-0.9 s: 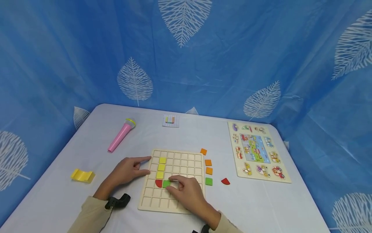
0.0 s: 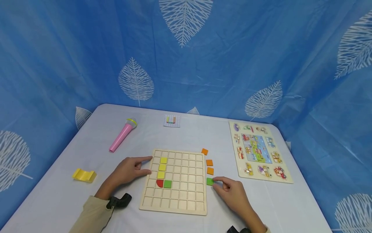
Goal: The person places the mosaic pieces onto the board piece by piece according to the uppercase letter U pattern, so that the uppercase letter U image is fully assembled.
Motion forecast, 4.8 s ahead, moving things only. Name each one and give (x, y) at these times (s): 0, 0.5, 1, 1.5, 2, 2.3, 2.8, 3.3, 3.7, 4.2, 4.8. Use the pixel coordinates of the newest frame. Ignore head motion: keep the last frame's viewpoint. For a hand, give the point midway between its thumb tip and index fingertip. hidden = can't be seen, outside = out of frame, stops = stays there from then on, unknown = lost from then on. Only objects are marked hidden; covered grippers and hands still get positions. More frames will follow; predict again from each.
green square tile: (210, 182) (210, 182) (210, 181) (210, 181) (209, 182) (202, 181) (182, 187) (177, 185) stops
right hand: (213, 184) (214, 184) (213, 184) (214, 184) (212, 184) (205, 183) (185, 189) (179, 187) (178, 186) (177, 186) (182, 185)

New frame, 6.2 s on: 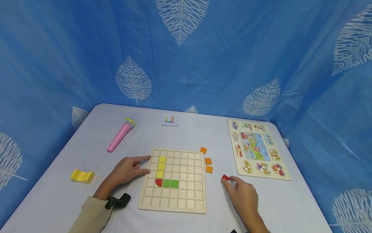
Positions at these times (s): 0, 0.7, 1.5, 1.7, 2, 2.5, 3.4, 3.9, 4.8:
red quarter-circle tile: (226, 178) (222, 177) (204, 182) (198, 183) (189, 183) (184, 183) stops
right hand: (228, 181) (222, 178) (203, 184) (197, 185) (188, 186) (183, 185) (182, 187) (181, 185) (187, 181)

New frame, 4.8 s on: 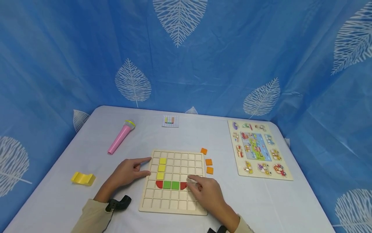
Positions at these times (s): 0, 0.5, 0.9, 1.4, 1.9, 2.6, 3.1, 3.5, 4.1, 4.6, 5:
orange square tile: (210, 171) (210, 171) (209, 171) (210, 171) (210, 171) (199, 175) (187, 177) (185, 177) stops
right hand: (187, 182) (212, 174) (213, 174) (213, 172) (213, 172) (202, 177) (189, 180) (187, 180) (186, 178) (187, 177) (192, 173)

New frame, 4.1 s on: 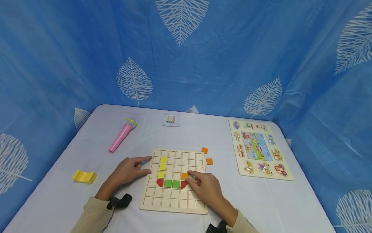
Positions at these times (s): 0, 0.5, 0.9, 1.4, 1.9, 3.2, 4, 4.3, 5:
orange square tile: (210, 161) (210, 161) (210, 161) (210, 161) (209, 161) (209, 161) (197, 165) (189, 167) (185, 169)
right hand: (187, 177) (187, 176) (193, 173) (205, 167) (212, 162) (212, 163) (198, 167) (190, 169) (186, 170)

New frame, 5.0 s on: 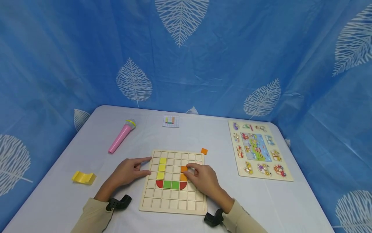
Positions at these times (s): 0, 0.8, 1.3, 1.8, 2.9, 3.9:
orange square tile: (204, 151) (204, 151) (204, 151) (204, 151) (205, 151) (185, 160)
right hand: (185, 170) (187, 170) (205, 156) (208, 153) (207, 153) (188, 161)

